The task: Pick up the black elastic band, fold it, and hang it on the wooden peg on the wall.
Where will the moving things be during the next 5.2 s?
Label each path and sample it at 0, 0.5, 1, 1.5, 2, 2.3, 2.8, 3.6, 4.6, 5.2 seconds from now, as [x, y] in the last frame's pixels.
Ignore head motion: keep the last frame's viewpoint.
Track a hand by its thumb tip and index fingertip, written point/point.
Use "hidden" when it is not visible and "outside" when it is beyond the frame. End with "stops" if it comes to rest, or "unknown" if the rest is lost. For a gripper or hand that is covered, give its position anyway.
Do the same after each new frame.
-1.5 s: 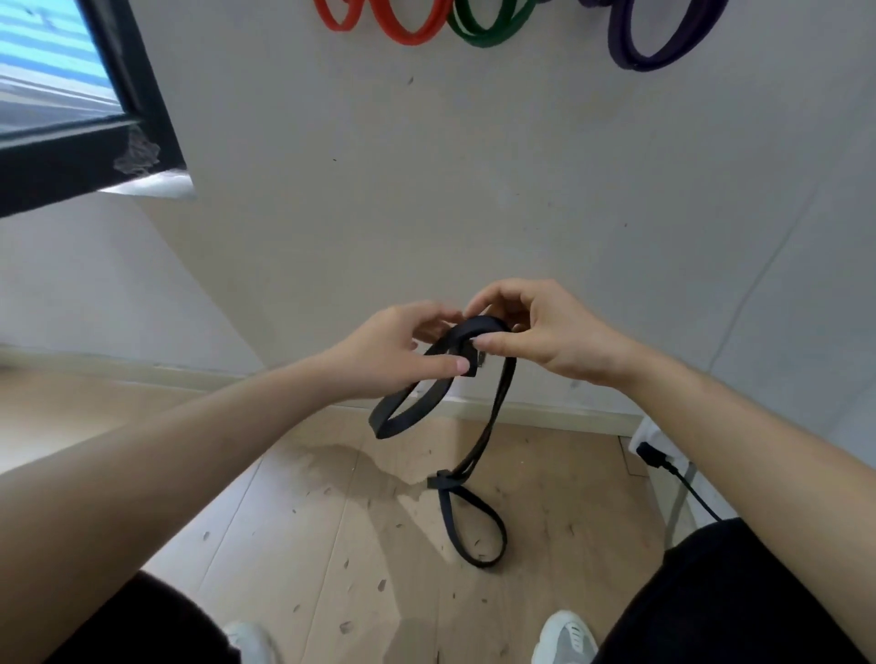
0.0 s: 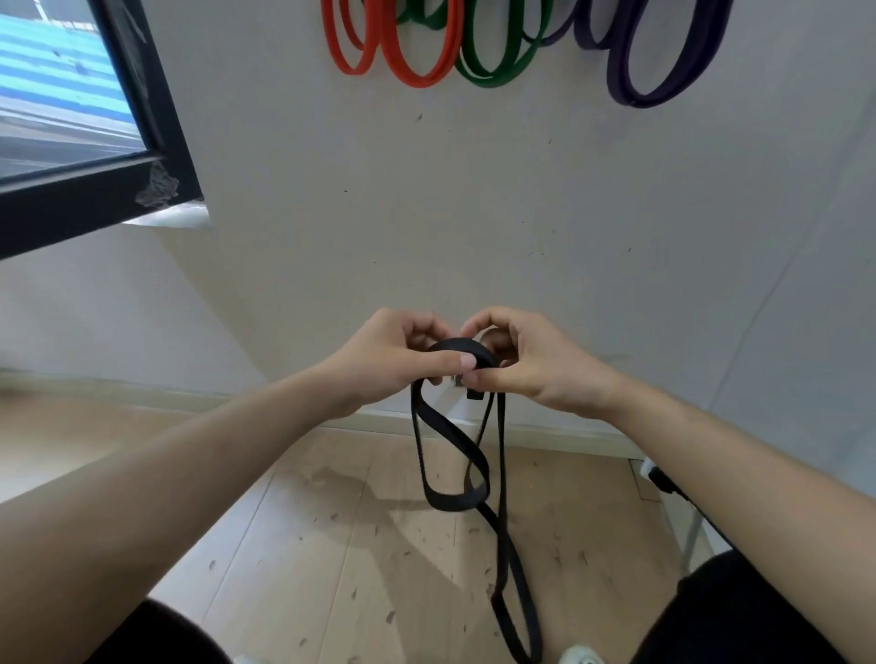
black elastic band: [476, 445] [454, 387] [444, 385] [459, 435] [417, 400] [447, 424] [437, 412] [459, 416] [455, 370] [436, 423]
left hand: [471, 362]/[463, 354] [408, 290]/[404, 290] [437, 355]/[429, 349] [469, 339]/[462, 335] [435, 328]/[428, 323] [452, 334]/[454, 325] [448, 333]/[447, 317] [477, 386]/[471, 342] [454, 382]/[452, 369] [458, 393]/[459, 378]
right hand: [463, 376]/[463, 345] [453, 392]/[455, 382] [482, 327]/[485, 299] [461, 402]/[461, 384] [473, 331]/[472, 306] [467, 346]/[465, 318] [473, 353]/[464, 331] [474, 324]/[460, 291] [567, 314]/[558, 277] [454, 398]/[444, 361]

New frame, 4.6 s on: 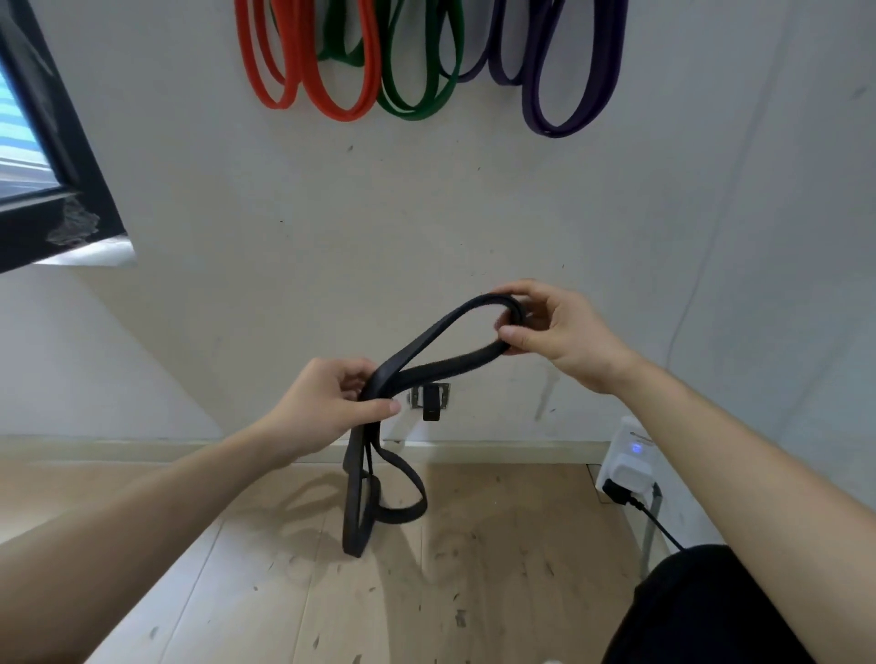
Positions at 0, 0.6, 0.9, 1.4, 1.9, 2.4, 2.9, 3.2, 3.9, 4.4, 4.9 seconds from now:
black elastic band: [397, 397] [379, 454] [380, 434] [422, 378] [392, 440] [407, 442] [429, 401] [475, 345] outside outside outside
left hand: [397, 409]/[394, 396] [399, 421]/[400, 406] [393, 414]/[392, 384] [393, 391]/[394, 376] [411, 401]/[415, 375] [395, 405]/[389, 388] [425, 351]/[419, 340] [463, 271]/[454, 247] outside outside outside
right hand: [502, 333]/[491, 299] [396, 426]/[385, 389] [406, 393]/[398, 378] [475, 340]/[468, 330] [405, 404]/[409, 391] [418, 408]/[410, 391] [431, 333]/[425, 309] [481, 255]/[481, 225] outside outside outside

